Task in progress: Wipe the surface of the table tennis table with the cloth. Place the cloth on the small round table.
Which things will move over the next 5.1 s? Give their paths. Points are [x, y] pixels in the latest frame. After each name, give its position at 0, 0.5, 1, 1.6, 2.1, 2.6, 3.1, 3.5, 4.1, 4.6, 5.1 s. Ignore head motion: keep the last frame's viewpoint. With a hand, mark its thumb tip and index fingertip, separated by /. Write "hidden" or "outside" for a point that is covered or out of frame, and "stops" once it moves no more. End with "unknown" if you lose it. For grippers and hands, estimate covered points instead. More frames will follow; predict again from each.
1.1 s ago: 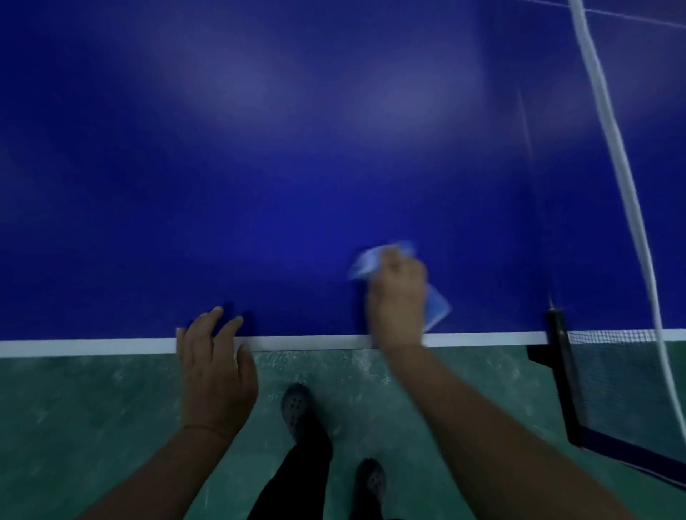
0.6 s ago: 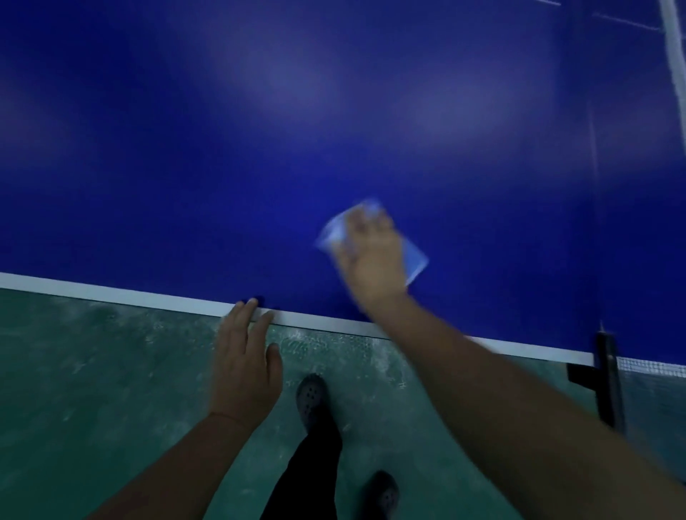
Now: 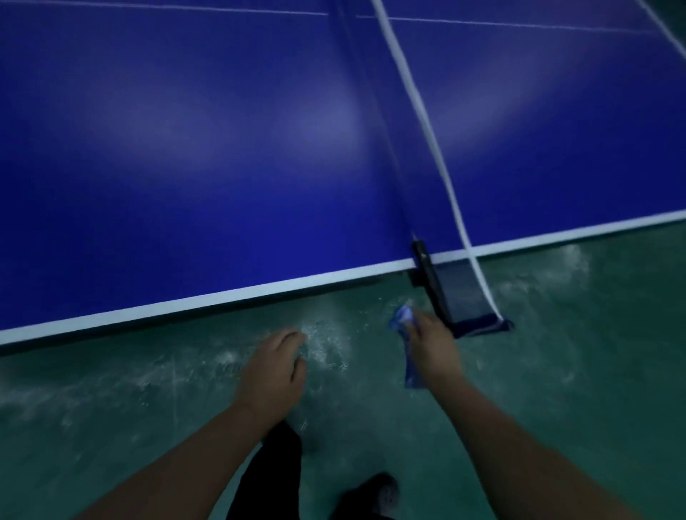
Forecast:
blue cleaning cloth: [409, 345] outside outside outside outside outside outside outside outside outside outside
left hand: [299, 357]/[303, 337] [642, 500]/[637, 471] outside outside outside outside outside outside outside outside outside
right hand: [403, 318]/[403, 324] outside outside outside outside outside outside outside outside outside outside

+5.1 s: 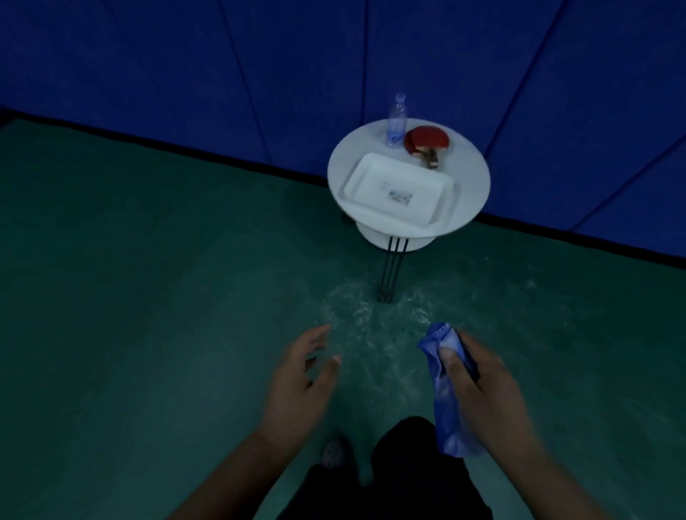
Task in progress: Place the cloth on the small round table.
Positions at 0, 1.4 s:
blue cleaning cloth: [449, 389] [390, 180]
left hand: [337, 357]/[332, 329] [367, 105]/[368, 94]
right hand: [447, 351]/[445, 331] [393, 166]/[398, 173]

